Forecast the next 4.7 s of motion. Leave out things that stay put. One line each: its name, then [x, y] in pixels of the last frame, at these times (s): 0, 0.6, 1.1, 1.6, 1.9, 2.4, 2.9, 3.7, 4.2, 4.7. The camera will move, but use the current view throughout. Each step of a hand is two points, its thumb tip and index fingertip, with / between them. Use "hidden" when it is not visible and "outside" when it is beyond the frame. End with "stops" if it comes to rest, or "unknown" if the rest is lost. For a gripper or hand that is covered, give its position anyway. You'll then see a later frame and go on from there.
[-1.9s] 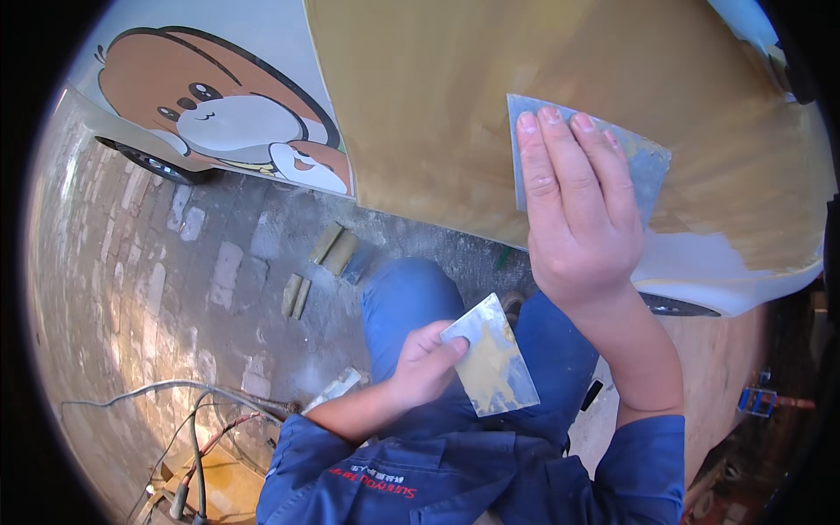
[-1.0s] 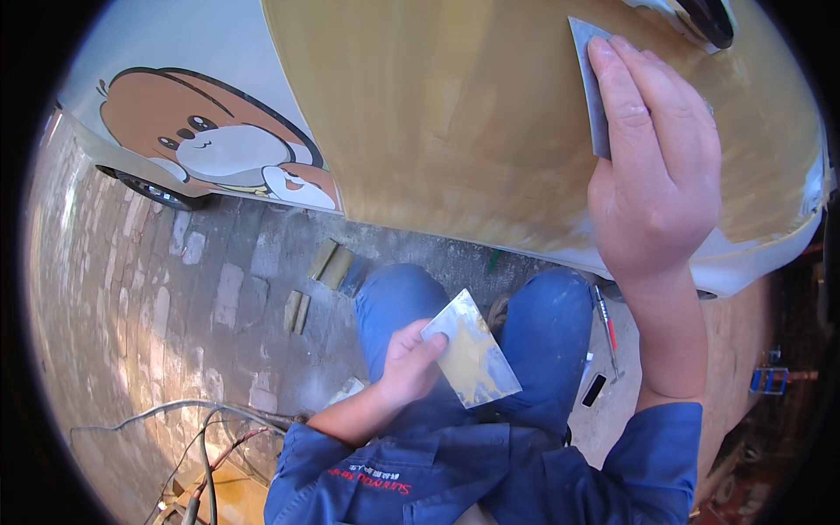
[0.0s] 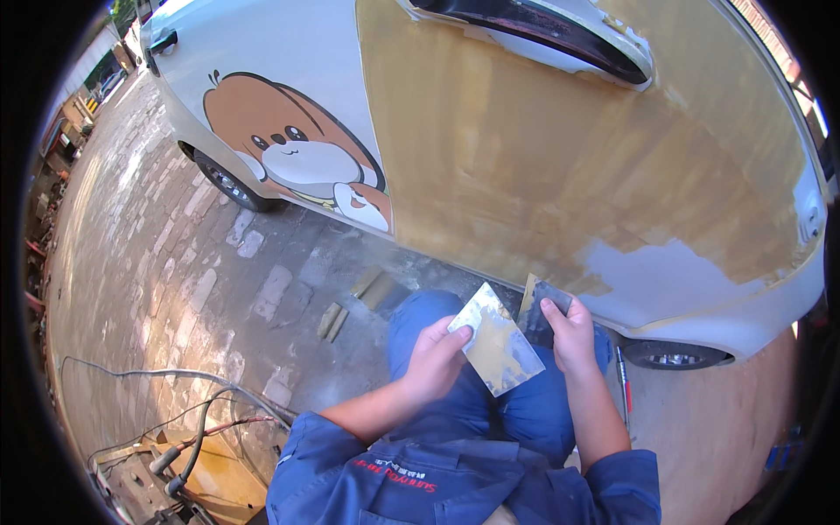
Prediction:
metal putty scraper with yellow filler patch: [496, 340] [499, 357] [482, 347] [490, 337] [504, 335] [533, 355] [519, 345] [510, 344] [498, 321] [485, 322]
plain gray metal putty scraper: [546, 312] [601, 148] [590, 123] [547, 305] [546, 308] [535, 303] [546, 313] [617, 292] outside outside
left hand: [462, 331]/[480, 320] [468, 343]/[486, 334] [451, 334]/[470, 324] [461, 325]/[477, 315] [477, 330]/[490, 316] [508, 342]/[518, 331] [495, 336]/[506, 322] [484, 338]/[497, 321] [468, 310]/[483, 293] [455, 312]/[467, 293]
right hand: [543, 298]/[541, 288] [579, 161]/[565, 111] [558, 132]/[550, 88] [547, 313]/[541, 297] [551, 301]/[545, 290] [547, 298]/[533, 295] [543, 314]/[536, 297] [634, 284]/[636, 254] unknown

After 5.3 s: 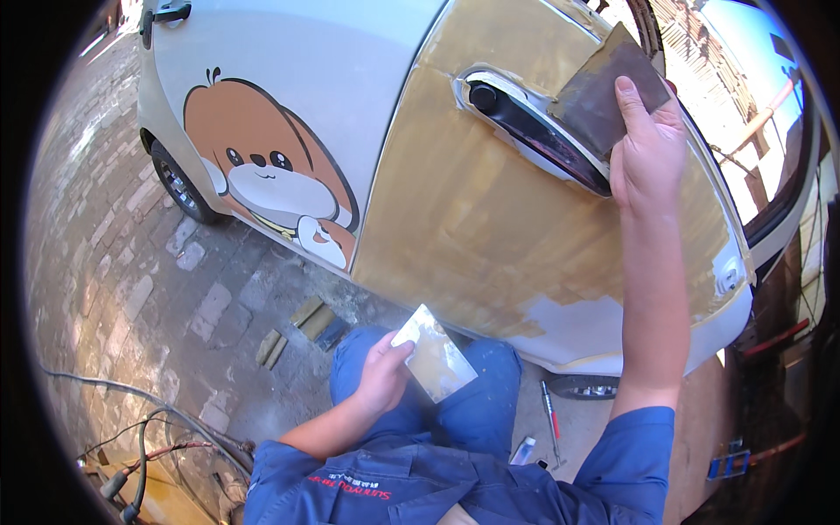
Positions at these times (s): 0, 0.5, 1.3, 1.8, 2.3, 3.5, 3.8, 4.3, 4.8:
metal putty scraper with yellow filler patch: [433, 354] [434, 355] [443, 371] [463, 379] [466, 392] [464, 397] [467, 397] [472, 375] [468, 386]
plain gray metal putty scraper: [609, 94] [608, 87] [521, 341] [510, 345] [504, 359] [512, 367] [508, 369] [508, 352] [508, 369]
left hand: [406, 345]/[417, 331] [407, 346]/[417, 331] [420, 363]/[429, 349] [444, 375]/[449, 356] [451, 385]/[451, 374] [457, 380]/[471, 371] [459, 379]/[470, 371] [462, 366]/[463, 355] [454, 369]/[452, 365]
right hand: [626, 75]/[637, 58] [632, 75]/[647, 58] [535, 338]/[540, 313] [523, 344]/[522, 328] [522, 357]/[517, 341] [530, 369]/[529, 349] [525, 369]/[520, 351] [520, 361]/[483, 355] [493, 420]/[473, 369]

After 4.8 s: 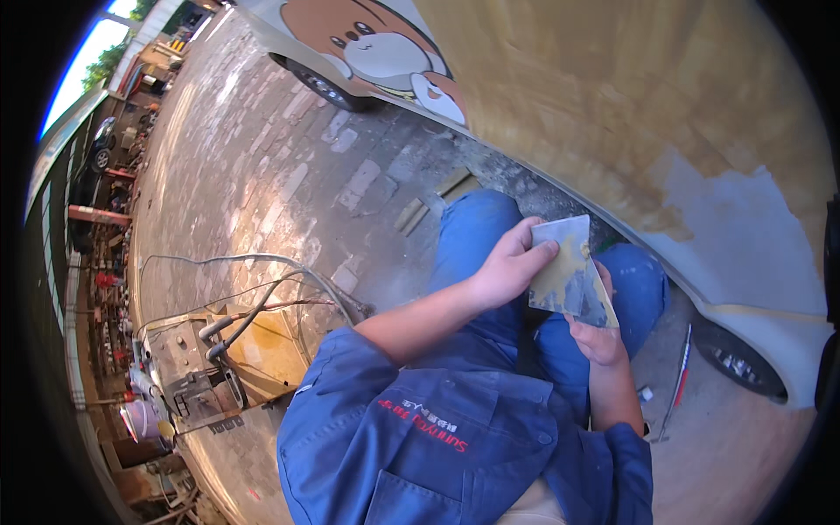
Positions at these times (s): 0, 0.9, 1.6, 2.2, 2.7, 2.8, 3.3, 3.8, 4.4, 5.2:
metal putty scraper with yellow filler patch: [568, 273] [575, 295] [536, 256] [546, 272] [562, 292] [562, 281] [546, 229] [588, 291] [601, 305] [536, 267]
plain gray metal putty scraper: [632, 270] [607, 315] [586, 294] [585, 301] [586, 296] [587, 298] [599, 283] [609, 316] [574, 340] [582, 283]
left hand: [554, 243]/[557, 238] [581, 287]/[575, 267] [547, 243]/[541, 224] [545, 275]/[547, 253] [553, 298]/[555, 278] [555, 285]/[555, 263] [563, 223]/[558, 197] [591, 288]/[588, 266] [602, 303]/[601, 280] [544, 246]/[552, 236]
right hand: [578, 329]/[586, 254] [581, 331]/[575, 253] [561, 325]/[604, 243] [598, 297]/[587, 257] [597, 297]/[595, 253] [595, 298]/[600, 251] [566, 313]/[614, 235] [574, 343]/[575, 270] [566, 351]/[561, 289] [534, 327]/[612, 235]

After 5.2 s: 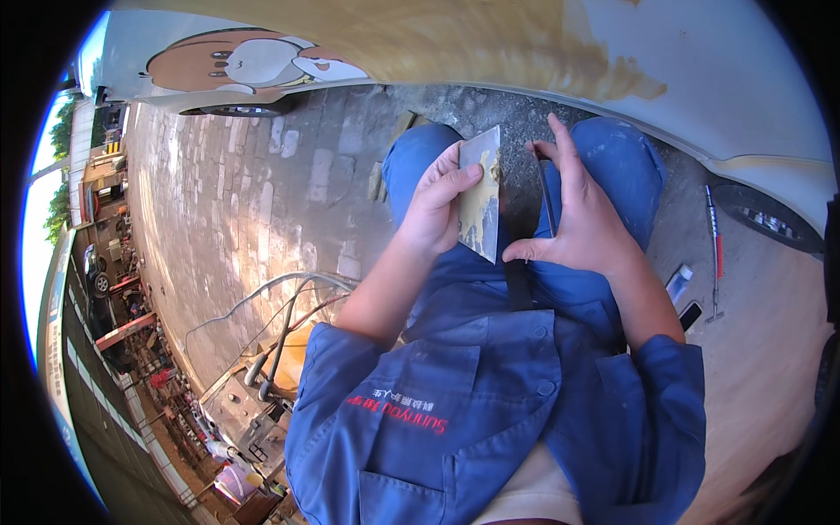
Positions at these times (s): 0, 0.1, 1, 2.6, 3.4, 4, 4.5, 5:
metal putty scraper with yellow filler patch: [479, 194] [478, 202] [450, 184] [546, 205] [564, 222] [554, 211] [521, 187] [549, 206]
plain gray metal putty scraper: [545, 190] [540, 189] [553, 195] [576, 216] [507, 188] [579, 228] [568, 209] [577, 228]
left hand: [476, 169]/[485, 152] [472, 176]/[482, 162] [432, 157]/[454, 156] [544, 210]/[528, 185] [555, 215]/[543, 188] [557, 217]/[545, 186] [531, 196]/[516, 179] [550, 215]/[536, 190]
right hand: [510, 258]/[559, 121] [507, 261]/[563, 115] [560, 208]/[550, 165] [543, 283]/[527, 176] [546, 300]/[515, 214] [549, 284]/[520, 203] [554, 276]/[533, 182] [550, 287]/[523, 196]

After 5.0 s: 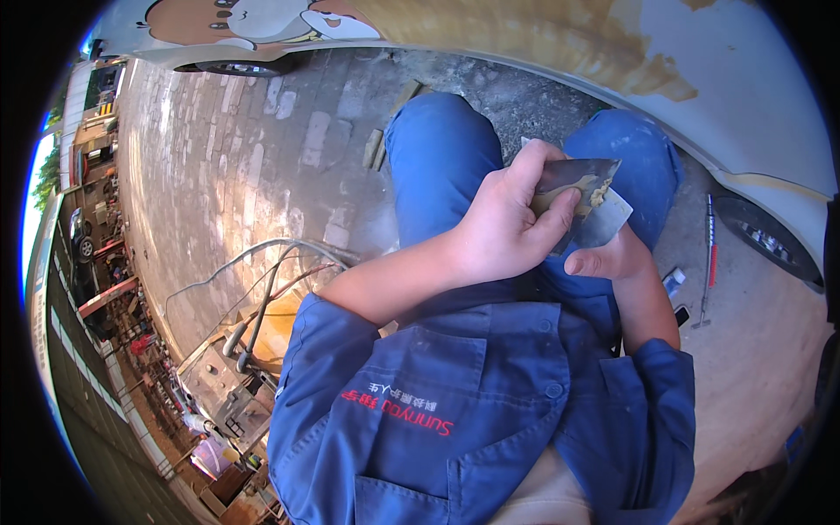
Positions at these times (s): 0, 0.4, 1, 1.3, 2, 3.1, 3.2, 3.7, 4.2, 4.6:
metal putty scraper with yellow filler patch: [572, 192] [578, 204] [585, 209] [586, 204] [572, 193] [574, 190] [551, 166] [550, 163] [554, 173] [563, 190]
plain gray metal putty scraper: [598, 218] [536, 165] [540, 168] [600, 228] [601, 210] [599, 212] [591, 201] [597, 191] [602, 189] [603, 184]
left hand: [572, 200]/[561, 173] [576, 214]/[568, 185] [576, 201]/[569, 175] [580, 205]/[573, 181] [572, 206]/[563, 186] [569, 197]/[562, 175] [559, 188]/[550, 166] [559, 185]/[545, 163] [556, 195]/[544, 173] [559, 201]/[553, 178]
right hand: [565, 276]/[542, 177] [560, 275]/[531, 201] [565, 274]/[537, 182] [573, 268]/[542, 176] [580, 274]/[549, 158] [575, 270]/[547, 157] [576, 267]/[552, 153] [582, 265]/[563, 147] [587, 277]/[566, 153] [589, 279]/[570, 142]

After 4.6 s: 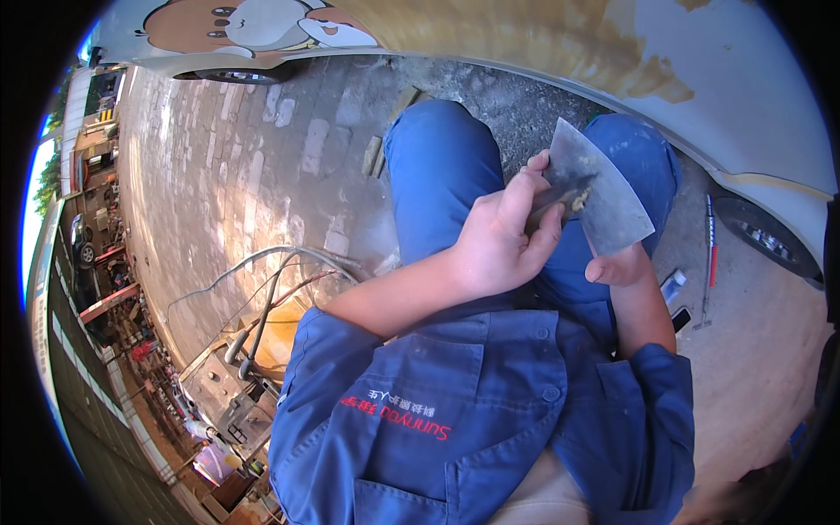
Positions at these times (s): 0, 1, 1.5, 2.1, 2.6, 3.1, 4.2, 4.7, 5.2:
metal putty scraper with yellow filler patch: [560, 197] [549, 149] [589, 163] [592, 166] [582, 187] [588, 203] [596, 229] [597, 230] [577, 224]
plain gray metal putty scraper: [600, 190] [600, 210] [573, 195] [511, 142] [496, 153] [510, 166] [549, 214] [562, 218] [518, 176]
left hand: [557, 207]/[550, 185] [518, 123]/[532, 109] [545, 154]/[549, 160] [472, 152]/[504, 157] [472, 131]/[480, 123] [524, 161]/[515, 153] [560, 213]/[568, 206] [565, 215]/[573, 204] [551, 191]/[557, 186]
right hand: [587, 286]/[566, 148] [570, 241]/[557, 146] [615, 176]/[569, 143] [628, 174]/[579, 143] [598, 208]/[557, 160] [582, 255]/[558, 145] [574, 281]/[535, 173] [576, 282]/[536, 164] [563, 293]/[537, 170]

